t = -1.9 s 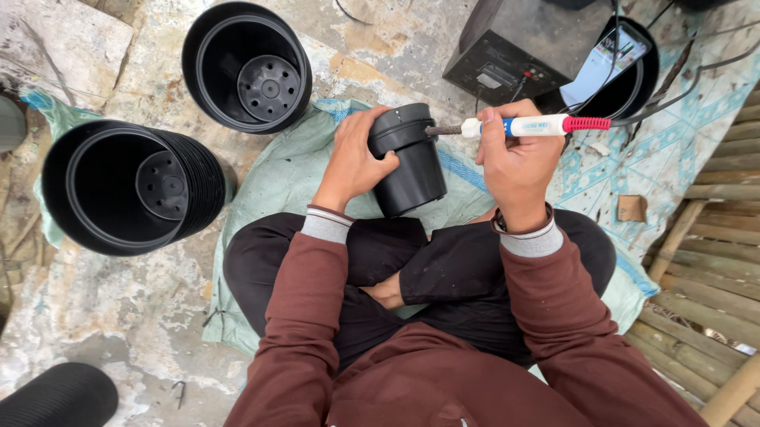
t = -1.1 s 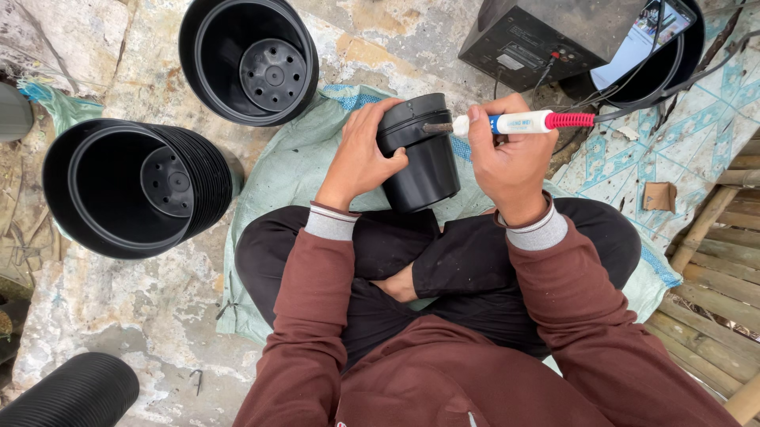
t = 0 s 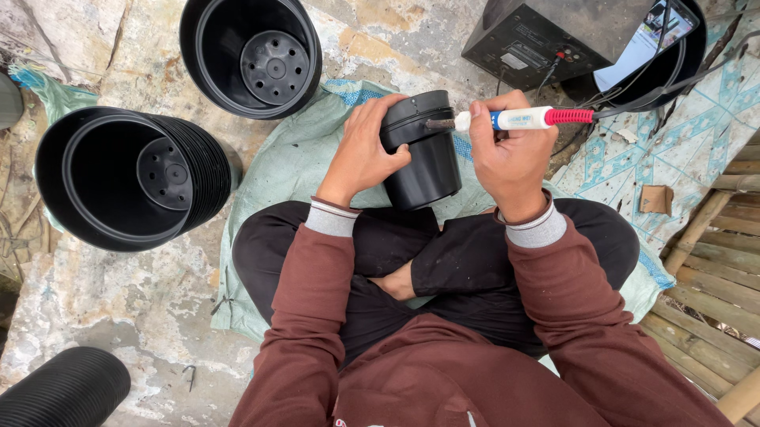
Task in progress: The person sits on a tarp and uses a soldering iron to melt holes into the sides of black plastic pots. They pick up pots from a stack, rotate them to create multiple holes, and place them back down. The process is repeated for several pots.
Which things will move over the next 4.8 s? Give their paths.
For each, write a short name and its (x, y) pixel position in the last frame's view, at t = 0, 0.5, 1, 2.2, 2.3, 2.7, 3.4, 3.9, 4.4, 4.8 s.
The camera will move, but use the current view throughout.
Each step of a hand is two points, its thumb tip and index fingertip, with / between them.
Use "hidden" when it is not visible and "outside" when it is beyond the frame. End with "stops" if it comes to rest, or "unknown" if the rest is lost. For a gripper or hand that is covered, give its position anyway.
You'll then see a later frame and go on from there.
soldering iron: (511, 120) (496, 118) (486, 117) (527, 73) (527, 81) (491, 85) (556, 123) (522, 125) (517, 122) (514, 123)
black plastic pot: (420, 151) (418, 152) (418, 153) (433, 153) (425, 149) (421, 177) (424, 156) stops
left hand: (406, 149)/(402, 99) (404, 151)/(401, 100) (403, 152)/(402, 102) (369, 175)/(358, 102) (360, 168)/(351, 94) (405, 193)/(382, 98) (424, 156)/(412, 106) (425, 150)/(413, 100) stops
right hand: (474, 104)/(478, 113) (459, 105)/(465, 117) (448, 108)/(456, 118) (516, 51)/(494, 48) (506, 61)/(485, 62) (467, 78)/(461, 86) (518, 108)/(516, 115) (487, 114)/(487, 120) (479, 112)/(483, 120) (478, 111)/(482, 117)

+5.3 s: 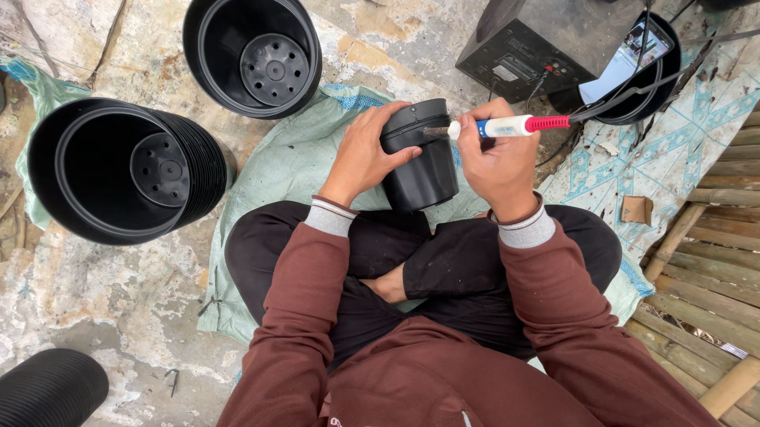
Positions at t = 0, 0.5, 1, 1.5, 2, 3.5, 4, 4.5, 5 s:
soldering iron: (496, 127) (489, 124) (476, 126) (554, 81) (527, 89) (563, 107) (562, 104) (544, 127) (538, 139)
black plastic pot: (418, 155) (418, 156) (417, 157) (427, 166) (423, 171) (411, 165) (410, 165) (412, 162) (413, 175)
left hand: (419, 153)/(407, 104) (417, 154)/(405, 105) (417, 156)/(405, 106) (402, 170)/(395, 113) (362, 161)/(364, 89) (397, 107)/(387, 131) (391, 107)/(381, 133) (391, 107)/(380, 132) (404, 119)/(393, 140)
right hand: (463, 117)/(468, 125) (455, 114)/(460, 125) (445, 117)/(453, 126) (553, 66)/(533, 60) (525, 78)/(506, 72) (535, 85)/(528, 91) (522, 86)/(526, 98) (504, 108)/(509, 122) (502, 121)/(504, 134)

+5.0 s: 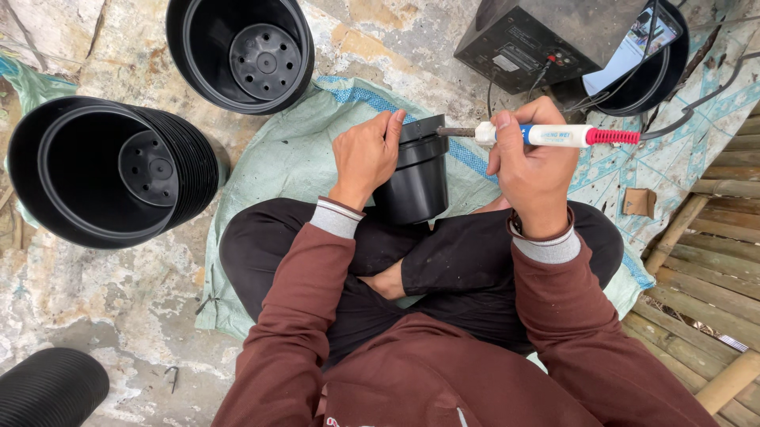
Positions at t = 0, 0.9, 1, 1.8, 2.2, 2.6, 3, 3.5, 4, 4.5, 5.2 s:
soldering iron: (539, 134) (512, 139) (511, 138) (499, 139) (488, 141) (479, 143) (561, 94) (508, 96) (495, 93) (600, 62) (580, 66)
black plastic pot: (411, 170) (417, 161) (417, 161) (416, 161) (416, 162) (416, 165) (418, 167) (414, 175) (434, 198) (184, 147) outside
left hand: (402, 112)/(391, 134) (395, 100)/(388, 126) (396, 101)/(389, 126) (395, 100)/(387, 128) (395, 99)/(387, 127) (397, 104)/(388, 130) (380, 92)/(379, 118) (317, 93)/(353, 80) (416, 178)/(406, 162) (108, 216)/(112, 192) (157, 187)/(164, 203)
right hand: (502, 115)/(504, 129) (476, 121)/(484, 134) (475, 120)/(483, 133) (461, 123)/(474, 139) (452, 126)/(466, 140) (444, 130)/(459, 141) (546, 66)/(536, 75) (491, 71)/(483, 78) (471, 81)/(468, 90) (622, 59)/(589, 59) (594, 57)/(566, 56)

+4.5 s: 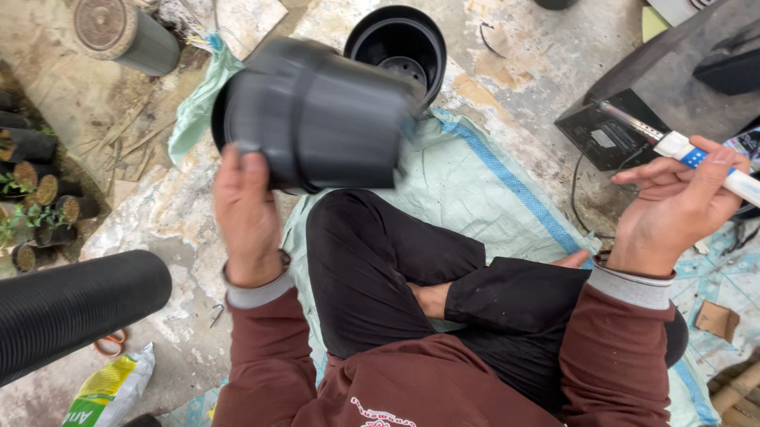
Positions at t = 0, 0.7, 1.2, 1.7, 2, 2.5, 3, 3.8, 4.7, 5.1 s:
soldering iron: (698, 158) (676, 157) (662, 159) (655, 157) (660, 160) (669, 168) (620, 177) (593, 164) (592, 192) (589, 188)
black plastic pot: (321, 119) (221, 64) (261, 121) stops
black plastic pot: (395, 50) (395, 50) (391, 60) (390, 58) (387, 56) (395, 28) (498, 214) (495, 224) (491, 189) (491, 189)
left hand: (254, 148)/(262, 133) (295, 138)/(297, 149) (429, 107)/(419, 94) (428, 102)/(414, 98) (424, 98)/(412, 95) (416, 67)/(399, 59) (461, 243)/(458, 201) (473, 160)/(456, 183) (474, 127)/(465, 153) (475, 127)/(465, 155)
right hand: (723, 161)/(688, 154) (694, 151)/(665, 146) (682, 143)/(655, 137) (673, 141)/(644, 135) (678, 142)/(648, 136) (684, 155)/(658, 145) (605, 171)/(606, 149) (575, 145)/(579, 141) (565, 172)/(562, 177) (563, 169)/(562, 175)

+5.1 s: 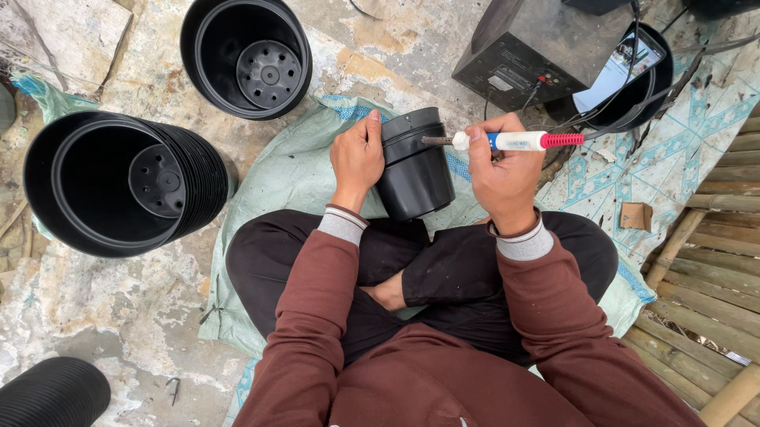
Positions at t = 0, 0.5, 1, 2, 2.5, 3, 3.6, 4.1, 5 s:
soldering iron: (502, 141) (499, 138) (484, 130) (549, 131) (507, 103) (504, 108) (505, 141) (500, 140) (483, 139)
black plastic pot: (414, 164) (414, 163) (413, 167) (411, 165) (416, 178) (423, 188) (412, 168) stops
left hand: (378, 106)/(378, 136) (379, 105)/(380, 135) (379, 108)/(378, 139) (370, 98)/(366, 133) (317, 107)/(356, 95) (398, 143)/(381, 163) (389, 115)/(378, 143) (390, 115)/(378, 146) (387, 117)/(374, 149)
right hand: (474, 129)/(474, 134) (469, 127)/(470, 133) (453, 123)/(461, 133) (517, 108)/(514, 108) (506, 80)/(491, 86) (485, 94)/(476, 94) (478, 135)/(474, 137) (472, 131)/(469, 134) (454, 134)/(455, 137)

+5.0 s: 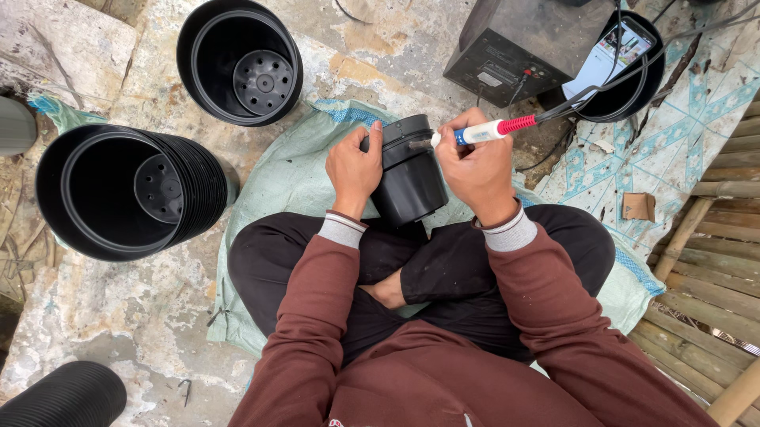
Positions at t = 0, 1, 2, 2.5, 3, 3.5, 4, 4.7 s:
soldering iron: (473, 134) (499, 141) (463, 113) (507, 135) (487, 140) (485, 139) (479, 138) (466, 141)
black plastic pot: (406, 170) (404, 173) (423, 199) (404, 175) (407, 169) (406, 168) (406, 170) hidden
left hand: (380, 118)/(370, 150) (381, 118)/(370, 149) (402, 151)/(392, 156) (388, 119)/(376, 147) (383, 117)/(373, 148) stops
right hand: (444, 131)/(446, 134) (465, 130)/(468, 134) (444, 103)/(439, 109) (480, 123)/(477, 129) (461, 129)/(459, 134) (459, 129)/(457, 134) (449, 130)/(451, 136) (437, 133)/(443, 140)

